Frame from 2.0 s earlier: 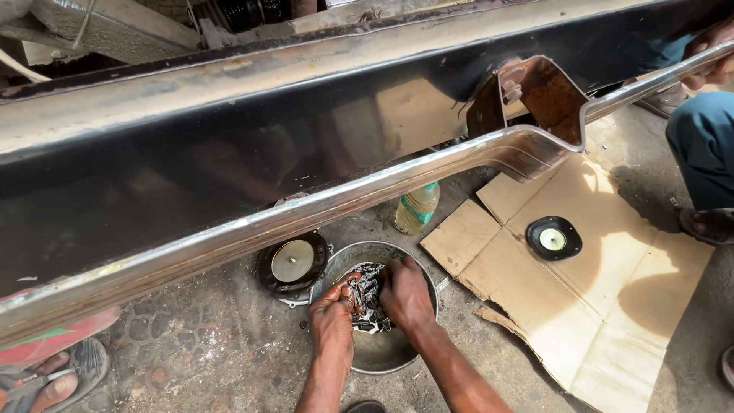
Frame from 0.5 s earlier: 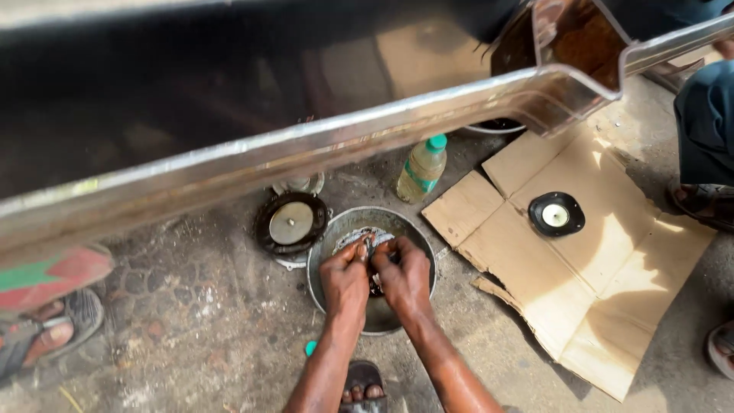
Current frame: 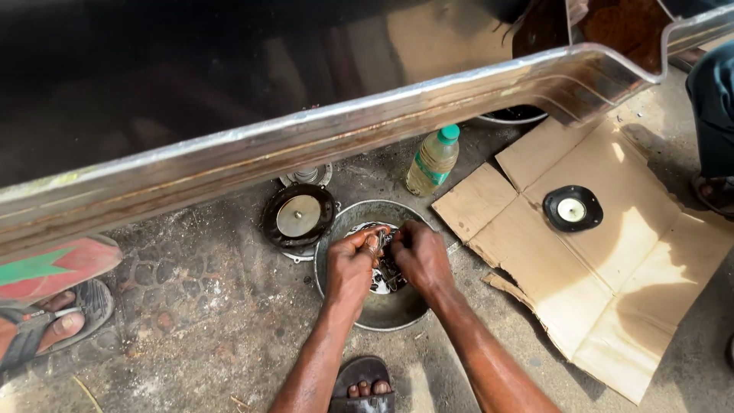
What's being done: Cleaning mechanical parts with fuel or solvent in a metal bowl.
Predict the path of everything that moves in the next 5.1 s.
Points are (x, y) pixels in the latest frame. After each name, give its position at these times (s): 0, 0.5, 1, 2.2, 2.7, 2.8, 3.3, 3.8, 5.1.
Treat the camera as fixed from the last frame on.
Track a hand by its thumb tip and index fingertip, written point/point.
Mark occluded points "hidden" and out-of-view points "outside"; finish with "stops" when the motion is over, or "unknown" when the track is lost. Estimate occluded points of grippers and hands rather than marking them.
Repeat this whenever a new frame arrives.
small black rag: (392, 244) (381, 244) (386, 238) (385, 229) (383, 261) (390, 249) (401, 252) (398, 235) (398, 238)
small metal lever parts: (375, 242) (367, 246) (359, 247) (361, 234) (376, 257) (376, 259) (384, 254) (371, 259) (380, 243)
left hand: (375, 240)/(386, 228) (368, 249)/(378, 239) (364, 247)/(370, 235) (359, 249)/(355, 216) (366, 279)/(372, 256) (369, 281)/(372, 261) (375, 258)/(380, 249) (362, 273)/(372, 268) (381, 249)/(376, 210)
right hand: (394, 250)/(396, 245) (379, 247)/(384, 239) (388, 243)/(389, 230) (396, 237)/(391, 228) (396, 259)/(391, 252) (403, 257)/(392, 250) (397, 241)/(392, 241) (399, 234)/(395, 223) (400, 236)/(398, 244)

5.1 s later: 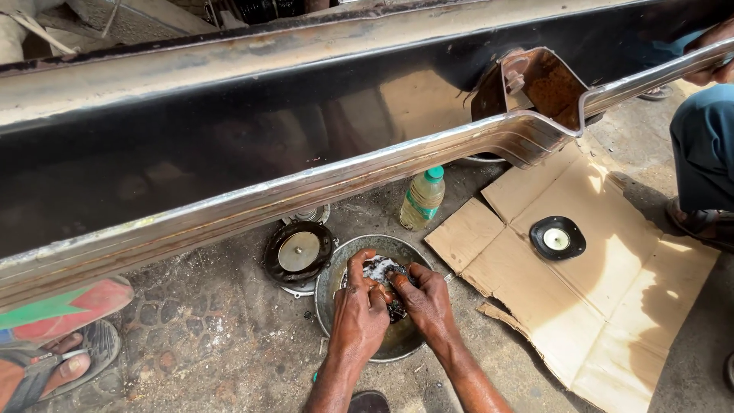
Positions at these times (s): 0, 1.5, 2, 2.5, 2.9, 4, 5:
small black rag: (393, 279) (386, 278) (381, 273) (390, 289) (390, 281) (398, 279) (387, 296)
small metal lever parts: (376, 286) (364, 279) (376, 288) (353, 290) (370, 285) (369, 292) (353, 292)
left hand: (377, 291)/(370, 253) (361, 282)/(370, 286) (378, 286)/(384, 301) (358, 291)/(358, 282) (373, 292)/(371, 281) (369, 290)/(355, 259) (363, 284)/(359, 284)
right hand: (394, 276)/(394, 284) (396, 286)/(389, 270) (394, 265)/(389, 269) (403, 292)/(391, 277) (388, 281)/(384, 277) (405, 289)/(397, 272) (395, 296)/(389, 284)

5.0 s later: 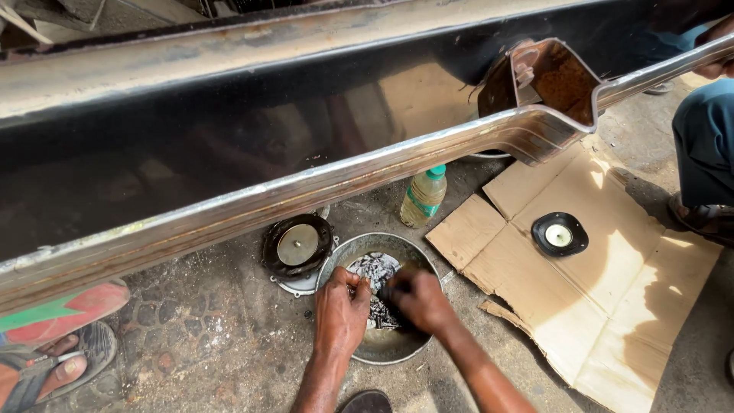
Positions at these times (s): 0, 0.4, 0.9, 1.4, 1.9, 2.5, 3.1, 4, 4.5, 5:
plastic bottle with green cap: (423, 197) (423, 197) (423, 197) (423, 197) (423, 197) (423, 197) (423, 197) (448, 202) (450, 214) (447, 223)
small black rag: (389, 294) (390, 286) (384, 298) (389, 290) (384, 273) (403, 281) (402, 288) (400, 298) stops
small metal lever parts: (354, 289) (377, 282) (375, 274) (348, 266) (381, 285) (370, 265) (354, 260) (358, 271) (370, 276) (369, 274)
left hand: (364, 282)/(360, 282) (378, 281)/(370, 283) (370, 277)/(367, 278) (347, 262)/(354, 256) (369, 267)/(382, 262) (371, 275)/(374, 265) (360, 262)/(364, 262) (339, 247)/(368, 252) (352, 236)/(388, 250) (349, 229)/(385, 243)
right hand: (397, 294)/(390, 281) (382, 289)/(388, 295) (386, 284)/(383, 288) (402, 298)/(388, 288) (388, 270)/(374, 271) (409, 287)/(400, 275) (388, 316)/(375, 288) (453, 207)/(444, 200) (429, 238)/(440, 214) (422, 248)/(432, 220)

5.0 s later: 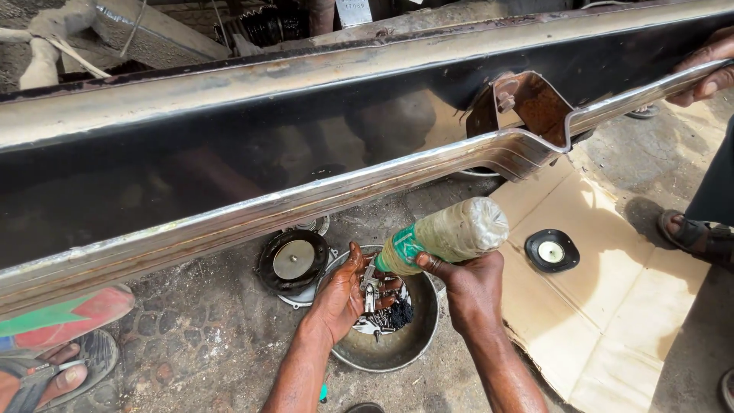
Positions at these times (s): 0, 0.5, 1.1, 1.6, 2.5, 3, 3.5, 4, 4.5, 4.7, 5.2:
plastic bottle with green cap: (442, 239) (441, 244) (441, 245) (448, 241) (460, 234) (448, 238) (455, 235) (443, 245) (451, 243) (448, 245) (460, 238)
left hand: (350, 244)/(384, 257) (351, 241)/(385, 254) (361, 248)/(381, 254) (381, 289)/(384, 266) (384, 290)/(389, 267) (380, 286)/(378, 246) (381, 290)/(375, 247) (360, 272)/(374, 263) (392, 292)/(390, 259) (384, 278)/(385, 261) (368, 269)/(376, 265)
right hand: (418, 262)/(428, 236) (418, 269)/(428, 238) (418, 267)/(427, 238) (426, 266)/(437, 237) (433, 252)/(448, 225) (425, 260)/(438, 229) (429, 255)/(443, 227) (422, 263)/(438, 237) (427, 265)/(441, 236) (424, 267)/(438, 237) (435, 263)/(450, 234)

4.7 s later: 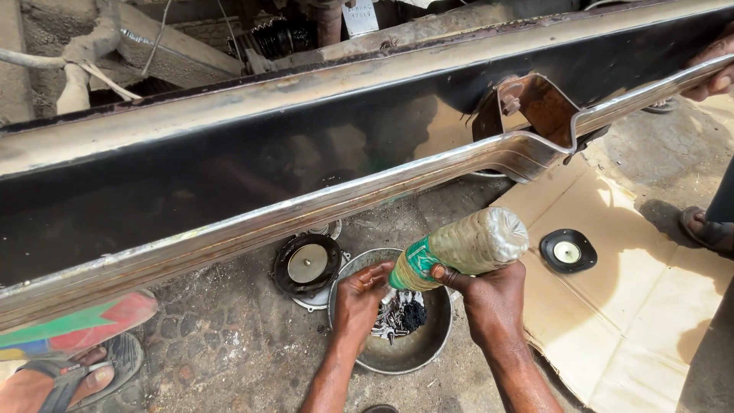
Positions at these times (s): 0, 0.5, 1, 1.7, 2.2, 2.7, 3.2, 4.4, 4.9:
plastic bottle with green cap: (459, 250) (469, 243) (470, 241) (454, 246) (481, 236) (467, 244) (489, 235) (721, 340) (644, 300)
small metal lever parts: (384, 291) (389, 286) (379, 277) (378, 279) (381, 287) (381, 282) (377, 270) (521, 293) (571, 295)
left hand: (396, 283)/(397, 267) (379, 274)/(387, 270) (390, 287)/(386, 263) (391, 286)/(388, 261) (384, 277)/(390, 273) (381, 270)/(388, 269) (382, 271)/(387, 257) (515, 295)/(519, 292) (478, 277)/(475, 266)
right hand: (435, 272)/(448, 243) (446, 268)/(461, 240) (443, 261)/(466, 228) (429, 267)/(444, 236) (446, 254)/(470, 224) (434, 267)/(452, 233) (455, 258)/(469, 229) outside/(706, 337) (672, 301)/(623, 286)

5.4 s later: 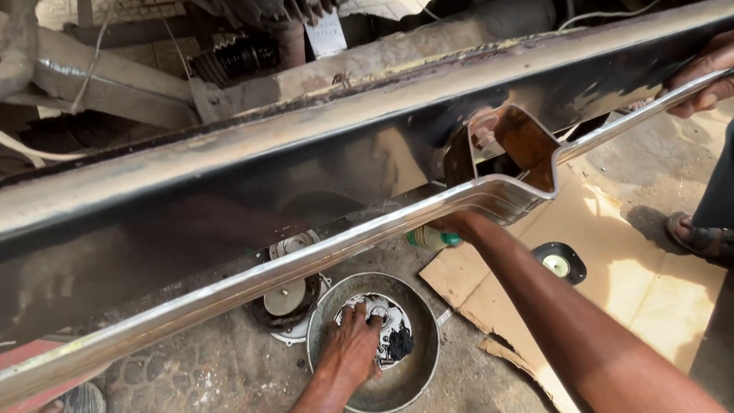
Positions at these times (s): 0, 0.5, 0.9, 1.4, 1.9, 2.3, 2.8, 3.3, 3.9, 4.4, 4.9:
plastic bottle with green cap: (431, 235) (415, 229) stops
handful of small screws: hidden hidden hidden hidden (343, 301) (347, 295) (364, 299) (389, 314) (341, 324) (329, 323) (330, 319)
left hand: (377, 382)/(376, 316) (357, 315)/(363, 314) (341, 303)/(349, 301) (341, 311)/(348, 302) (351, 313)/(346, 306) (350, 307)/(348, 302) (367, 306)/(362, 299) (368, 297)/(376, 292) (335, 294)/(357, 289) (321, 291)/(350, 285) (319, 287)/(346, 282)
right hand: (424, 197)/(424, 206) (418, 201)/(421, 195) (402, 333)/(388, 320) (392, 336)/(390, 319) (381, 362)/(371, 347) (394, 364)/(401, 360) (394, 286)/(415, 307) (387, 284)/(385, 298) (397, 319)/(390, 305) (363, 340)/(357, 310) (395, 380)/(393, 378)

